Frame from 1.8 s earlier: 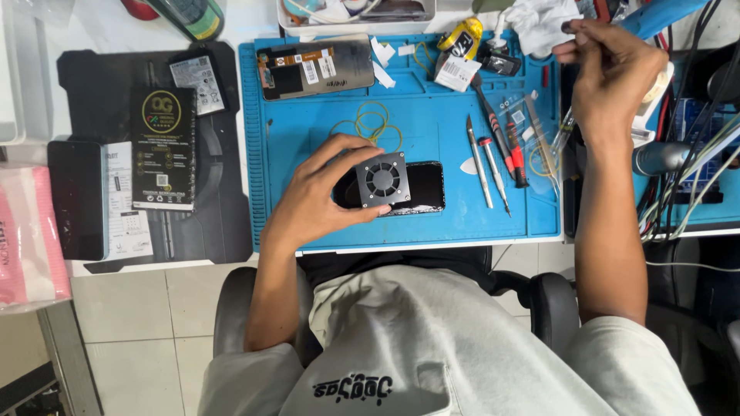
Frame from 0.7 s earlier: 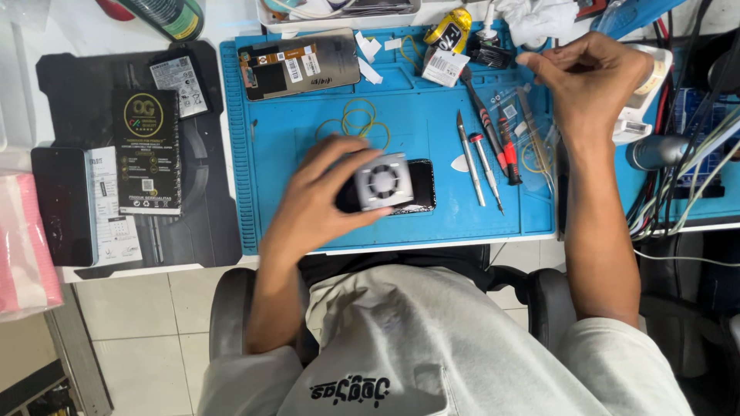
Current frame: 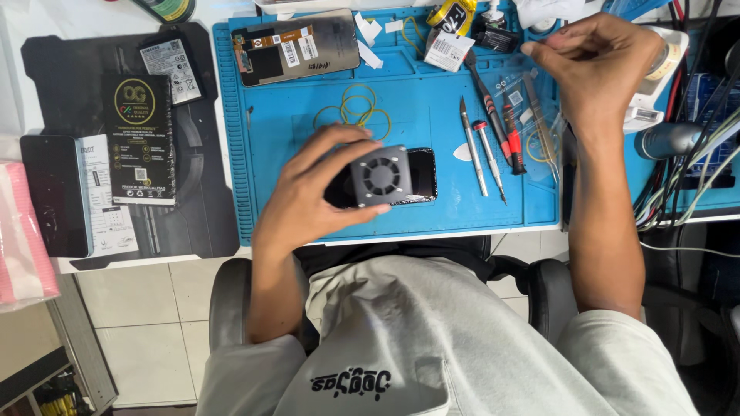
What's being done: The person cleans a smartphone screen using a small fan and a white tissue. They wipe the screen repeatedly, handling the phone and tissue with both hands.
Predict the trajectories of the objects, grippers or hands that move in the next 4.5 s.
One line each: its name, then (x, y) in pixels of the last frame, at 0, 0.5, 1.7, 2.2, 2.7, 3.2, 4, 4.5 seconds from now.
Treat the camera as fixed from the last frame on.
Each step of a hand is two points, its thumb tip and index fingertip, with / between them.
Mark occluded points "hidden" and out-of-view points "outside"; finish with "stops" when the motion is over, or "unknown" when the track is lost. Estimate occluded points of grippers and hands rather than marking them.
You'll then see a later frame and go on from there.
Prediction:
small square fan unit with green side: (380, 177) (395, 177) (369, 166) (376, 170) stops
clear plastic film: (524, 112) (533, 111) (530, 111) (530, 109) (531, 106) (560, 103) (553, 88) (554, 78)
left hand: (383, 209)/(375, 147) (393, 210)/(392, 146) (373, 199)/(364, 134) (381, 202)/(371, 140) stops
right hand: (536, 47)/(552, 47) (552, 37)/(551, 22) (557, 32)/(572, 27) (553, 34)/(563, 19) (570, 25)/(574, 9) (561, 34)/(577, 22) (550, 33)/(564, 15) (539, 40)/(563, 22)

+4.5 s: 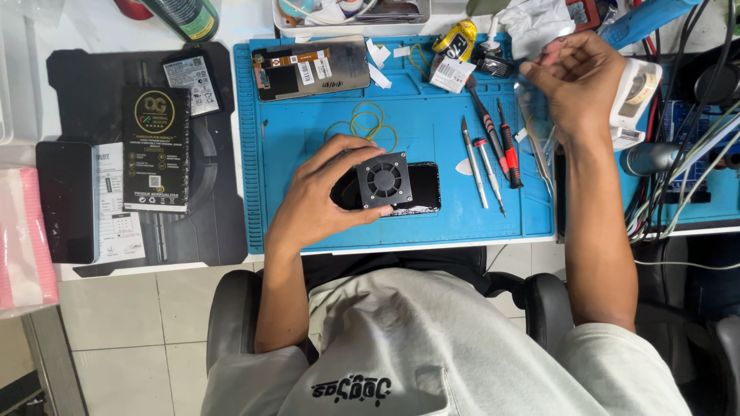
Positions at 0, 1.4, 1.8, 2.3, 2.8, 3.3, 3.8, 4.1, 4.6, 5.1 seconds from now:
small square fan unit with green side: (383, 180) (382, 180) (382, 180) (383, 180) (387, 181) (390, 183) (390, 182) (406, 185) (433, 191) (426, 192)
right hand: (527, 64)/(548, 49) (559, 45)/(568, 31) (548, 52)/(564, 28) (551, 59)/(580, 41) (552, 51)/(571, 36) (555, 52)/(569, 34) (548, 60)/(570, 42) (558, 51)/(573, 34) (551, 51)/(574, 23) (557, 46)/(572, 26)

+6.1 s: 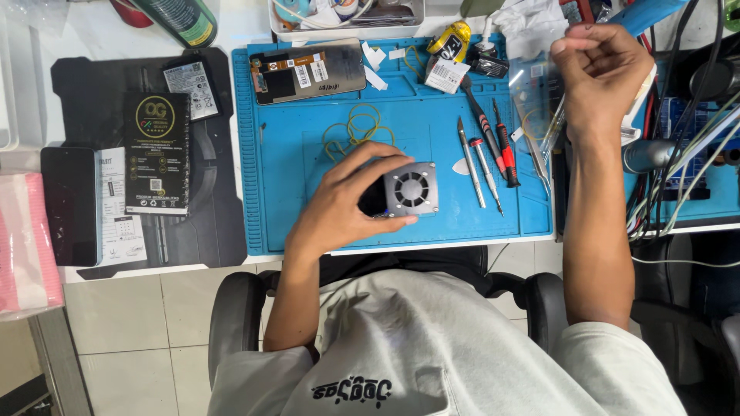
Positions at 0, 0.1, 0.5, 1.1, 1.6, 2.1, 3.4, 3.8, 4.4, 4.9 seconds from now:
small square fan unit with green side: (412, 190) (416, 191) (395, 185) (380, 207) (350, 165) (434, 189) (392, 215) (312, 186) (333, 188) (377, 195)
left hand: (409, 221)/(406, 163) (412, 224)/(410, 166) (398, 216)/(390, 158) (382, 235)/(375, 180) (355, 195)/(341, 139) (428, 220)/(431, 162) (389, 243)/(391, 188) (323, 209)/(298, 161) (347, 214)/(324, 162) (379, 224)/(370, 169)
right hand: (557, 44)/(573, 32) (551, 48)/(571, 38) (543, 52)/(560, 35) (547, 46)/(555, 32) (555, 35)/(563, 27) (544, 50)/(569, 37) (541, 52)/(552, 36) (536, 59)/(554, 45) (540, 59)/(555, 39) (548, 58)/(557, 36)

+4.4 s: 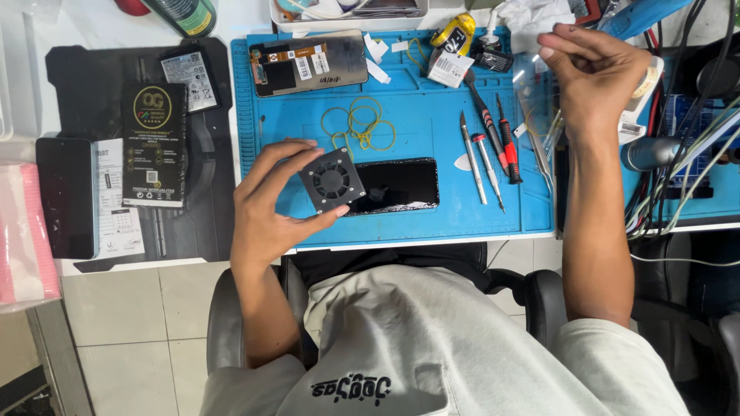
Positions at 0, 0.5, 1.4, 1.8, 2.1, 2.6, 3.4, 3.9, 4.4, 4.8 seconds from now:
small square fan unit with green side: (332, 180) (377, 188) (368, 185) (362, 175) (371, 177) (392, 178) (409, 173) (418, 201) (369, 162) (391, 183)
clear plastic film: (536, 95) (540, 95) (529, 96) (536, 88) (532, 91) (535, 86) (538, 83) (536, 89) (536, 80) (536, 80)
left hand: (346, 207)/(323, 153) (379, 217)/(370, 161) (371, 213)/(362, 155) (367, 204)/(351, 146) (376, 206)/(364, 149) (392, 208)/(385, 151) (407, 203)/(402, 145) (412, 231)/(419, 172) (372, 199)/(350, 119) (388, 229)/(357, 119)
right hand: (544, 51)/(560, 31) (553, 50)/(562, 28) (541, 45)/(552, 37) (559, 38)/(551, 37) (547, 49)/(556, 47) (561, 35)/(556, 48) (577, 27)/(566, 52) (545, 44)/(544, 40) (457, 151)/(470, 81) (400, 215)/(391, 150)

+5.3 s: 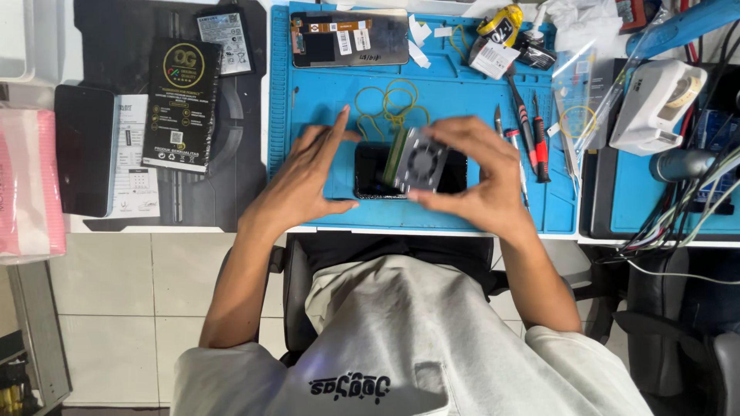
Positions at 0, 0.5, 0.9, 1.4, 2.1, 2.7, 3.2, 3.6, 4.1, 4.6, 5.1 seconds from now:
small square fan unit with green side: (417, 162) (437, 171) (551, 175) (550, 174) (525, 189) (514, 183) (534, 207) (523, 263) (449, 241) (432, 254) (430, 246)
black smartphone with glue-flecked edges: (409, 171) (412, 174) (447, 169) (448, 153) (432, 157) (408, 118) (374, 112) (371, 116) (360, 106) (364, 105) (358, 106)
left hand: (352, 209)/(341, 103) (367, 210)/(347, 103) (445, 209)/(452, 133) (464, 212)/(441, 109) (396, 119)/(473, 83) (357, 94)/(418, 34) (313, 117)/(367, 40) (325, 119)/(375, 37) (307, 109)/(363, 30) (308, 97)/(373, 28) (303, 96)/(365, 30)
right hand: (409, 191)/(427, 129) (431, 200)/(455, 135) (551, 216)/(571, 144) (548, 211)/(580, 141) (516, 221)/(552, 137) (500, 217)/(541, 138) (504, 251)/(569, 190) (480, 272)/(559, 226) (437, 266)/(485, 168) (423, 277)/(423, 195) (424, 271)/(422, 187)

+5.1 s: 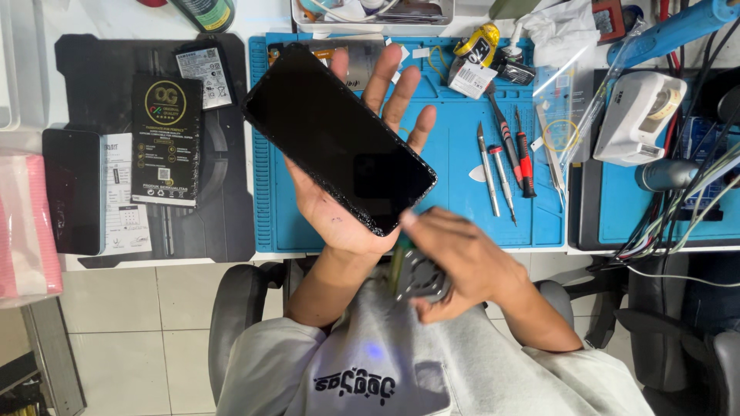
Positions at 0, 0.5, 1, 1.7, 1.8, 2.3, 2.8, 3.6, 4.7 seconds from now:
small square fan unit with green side: (419, 273) (441, 253) (448, 244) (442, 247) (453, 234) (470, 276) (491, 197) (427, 305) (407, 278)
black smartphone with glue-flecked edges: (340, 140) (335, 141) (339, 141) (339, 141) (339, 142) (335, 133) (366, 142) (403, 168) (427, 172)
left hand: (283, 135)/(343, 64) (278, 138)/(337, 65) (280, 137)/(339, 65) (280, 140)/(344, 66) (281, 140)/(345, 65) (280, 132)/(340, 63) (309, 138)/(389, 79) (340, 140)/(439, 115) (341, 162)/(442, 149)
right hand: (415, 295)/(408, 216) (430, 279)/(433, 185) (438, 267)/(439, 180) (433, 266)/(424, 196) (439, 258)/(441, 179) (465, 303)/(487, 197) (465, 258)/(557, 143) (437, 339)/(493, 265) (402, 298)/(448, 239)

